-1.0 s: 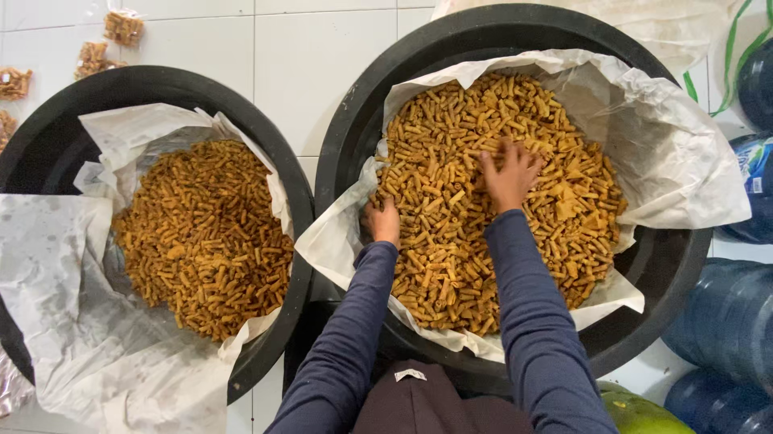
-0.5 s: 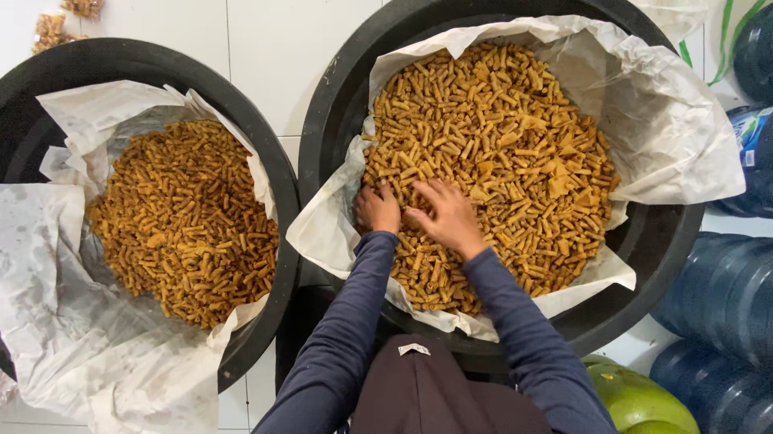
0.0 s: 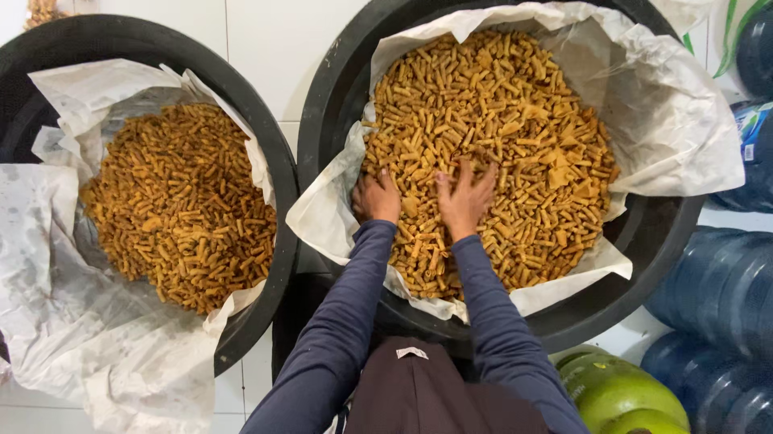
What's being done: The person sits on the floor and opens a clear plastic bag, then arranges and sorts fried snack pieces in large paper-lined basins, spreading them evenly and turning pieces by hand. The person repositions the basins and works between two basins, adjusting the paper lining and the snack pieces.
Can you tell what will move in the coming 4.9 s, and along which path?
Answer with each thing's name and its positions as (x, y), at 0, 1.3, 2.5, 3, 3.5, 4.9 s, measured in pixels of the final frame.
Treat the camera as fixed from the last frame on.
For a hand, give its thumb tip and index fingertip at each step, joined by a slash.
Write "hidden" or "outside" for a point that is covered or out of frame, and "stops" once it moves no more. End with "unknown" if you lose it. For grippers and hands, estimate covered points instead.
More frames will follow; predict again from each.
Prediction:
handful of fried snack sticks: (417, 197) (420, 184) (187, 204) hidden hidden hidden
left hand: (384, 166)/(369, 170) (407, 167)/(406, 164) (138, 189)/(150, 177) (174, 205)/(185, 188) (405, 189)/(398, 177) (407, 191)/(380, 195)
right hand: (440, 168)/(468, 152) (436, 169)/(434, 162) (182, 175)/(179, 166) (277, 227)/(267, 208) (533, 221)/(545, 215) (461, 211)/(467, 200)

